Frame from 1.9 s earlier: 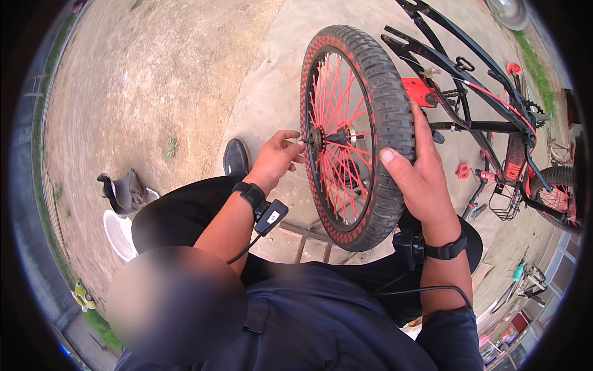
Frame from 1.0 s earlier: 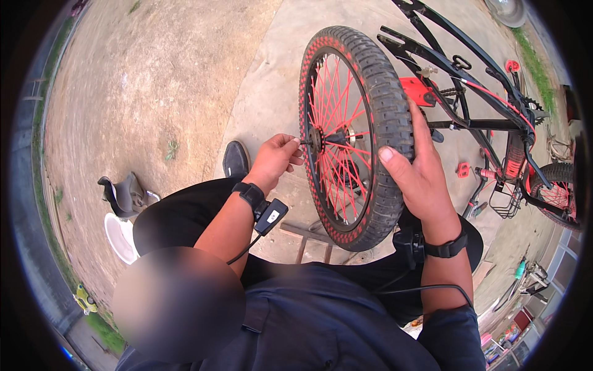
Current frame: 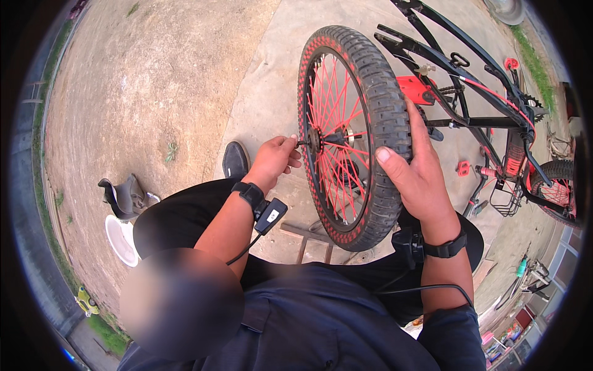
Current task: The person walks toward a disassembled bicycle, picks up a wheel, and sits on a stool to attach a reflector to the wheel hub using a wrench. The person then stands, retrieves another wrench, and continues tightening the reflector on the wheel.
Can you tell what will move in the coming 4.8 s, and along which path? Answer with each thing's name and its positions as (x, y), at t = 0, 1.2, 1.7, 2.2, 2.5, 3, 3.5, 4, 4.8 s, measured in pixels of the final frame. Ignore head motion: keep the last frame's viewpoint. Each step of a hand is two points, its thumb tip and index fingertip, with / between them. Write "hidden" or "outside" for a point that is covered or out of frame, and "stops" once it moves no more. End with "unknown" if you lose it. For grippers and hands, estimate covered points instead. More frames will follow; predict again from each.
detached bicycle wheel with red spokes: (347, 138) hidden hidden hidden (347, 138) (348, 139) (348, 139) (356, 144) (371, 242)
left hand: (297, 141)/(297, 144) (295, 140)/(297, 145) (295, 140)/(296, 144) (295, 138)/(297, 143) (295, 140)/(296, 145) (293, 138)/(296, 145) (289, 137)/(292, 148) (286, 159)/(280, 152) (328, 130)/(297, 87)

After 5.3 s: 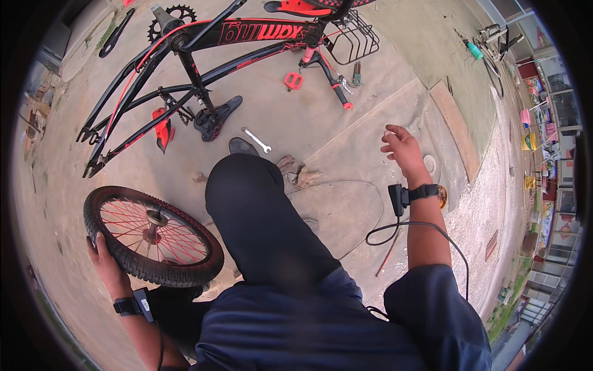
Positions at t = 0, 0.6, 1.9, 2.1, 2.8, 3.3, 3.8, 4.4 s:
detached bicycle wheel with red spokes: (154, 235) (152, 236) (150, 237) (149, 239) (146, 241) (145, 245) (147, 241) (149, 240)
right hand: (384, 134)/(383, 129) (354, 204)/(352, 202) (348, 196)/(346, 194) (349, 195)/(347, 193) (355, 182)/(354, 182) (347, 173)/(346, 171) (340, 192)/(342, 183) (339, 182)/(338, 181)

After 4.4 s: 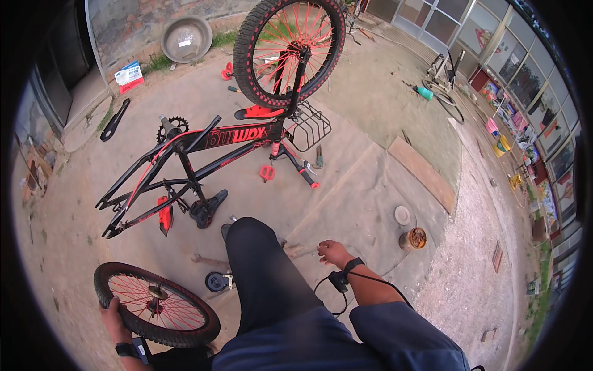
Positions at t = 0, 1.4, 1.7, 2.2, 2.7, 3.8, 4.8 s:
detached bicycle wheel with red spokes: (156, 304) (90, 261) (121, 270) (155, 287) (157, 289) hidden hidden
left hand: (114, 297)/(110, 294) (103, 274)/(84, 266) (152, 286)/(130, 269) (198, 312)/(180, 296) (199, 313)/(186, 300) (227, 185)/(235, 173) (357, 82)/(353, 84)
right hand: (317, 248)/(318, 247) (315, 222)/(318, 223) (319, 210)/(322, 209) (342, 218)/(346, 216) (347, 214)/(352, 212) (419, 272)/(412, 279) (477, 197)/(470, 212)

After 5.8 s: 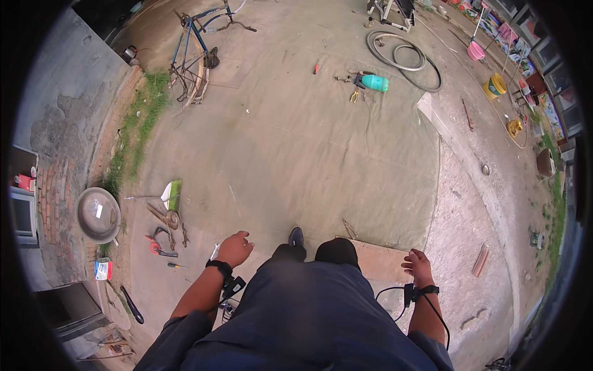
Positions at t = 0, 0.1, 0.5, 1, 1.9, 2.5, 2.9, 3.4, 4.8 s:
left hand: (252, 245)/(246, 235) (251, 219)/(246, 210) (255, 140)/(248, 137) (264, 59)/(259, 61) outside/(281, 3) outside outside outside (279, 6)/(279, 7)
right hand: (410, 253)/(411, 251) (413, 235)/(414, 234) (411, 139)/(410, 145) (390, 56)/(392, 64) outside outside outside outside outside

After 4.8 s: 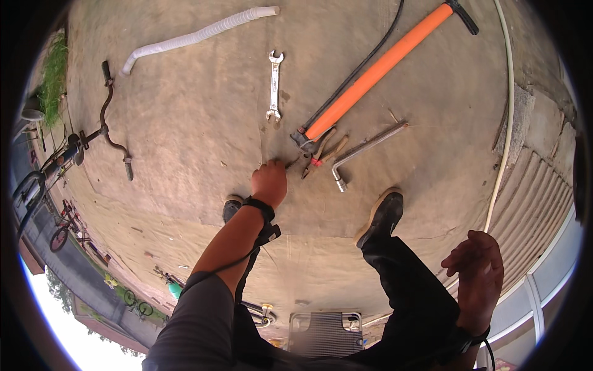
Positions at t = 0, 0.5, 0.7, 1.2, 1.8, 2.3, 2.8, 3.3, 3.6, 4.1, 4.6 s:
dark rusty open-end wrench: (291, 162) (269, 161) (257, 109) (275, 80) (276, 87) (268, 100) (245, 346) outside (131, 363) (102, 334) (117, 331)
large silver open-end wrench: (274, 86) (274, 86) (274, 86) (279, 78) (279, 83) (265, 104) (171, 290) outside outside (102, 348) (115, 341)
left hand: (279, 174)/(277, 171) (260, 175)/(258, 169) (262, 121)/(252, 120) (273, 96)/(261, 92) (273, 103)/(261, 99) (269, 124)/(262, 125) (239, 365)/(241, 356) outside outside/(136, 370) (108, 348)/(110, 342) (117, 342)/(122, 337)
right hand: (488, 263)/(470, 231) (477, 262)/(462, 230) (479, 266)/(463, 231) (480, 269)/(463, 235) (470, 271)/(456, 232) (456, 260)/(443, 229) outside/(235, 363) outside outside/(120, 365) (97, 344)/(94, 335) (109, 338)/(109, 332)

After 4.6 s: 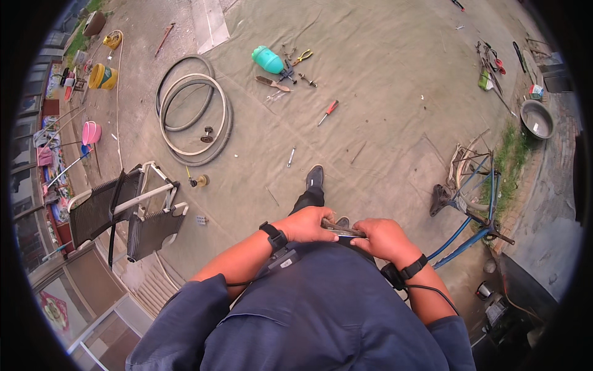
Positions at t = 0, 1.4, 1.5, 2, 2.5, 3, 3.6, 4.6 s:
dark rusty open-end wrench: (341, 228) (442, 93) (443, 81) (467, 65) (477, 48) hidden hidden (496, 44)
large silver open-end wrench: (343, 233) (442, 96) (443, 84) (467, 66) (478, 50) (487, 24) (480, 17) (498, 45)
left hand: (336, 240)/(330, 226) (437, 82)/(432, 86) (438, 71)/(433, 75) (463, 5)/outside outside outside outside (454, 29)/(449, 23)
right hand: (354, 244)/(357, 231) (451, 102)/(443, 99) (452, 92)/(445, 88) (467, 69)/(466, 74) (477, 49)/(475, 51) (485, 21)/(484, 23) (477, 13)/(477, 15) (496, 39)/(493, 42)

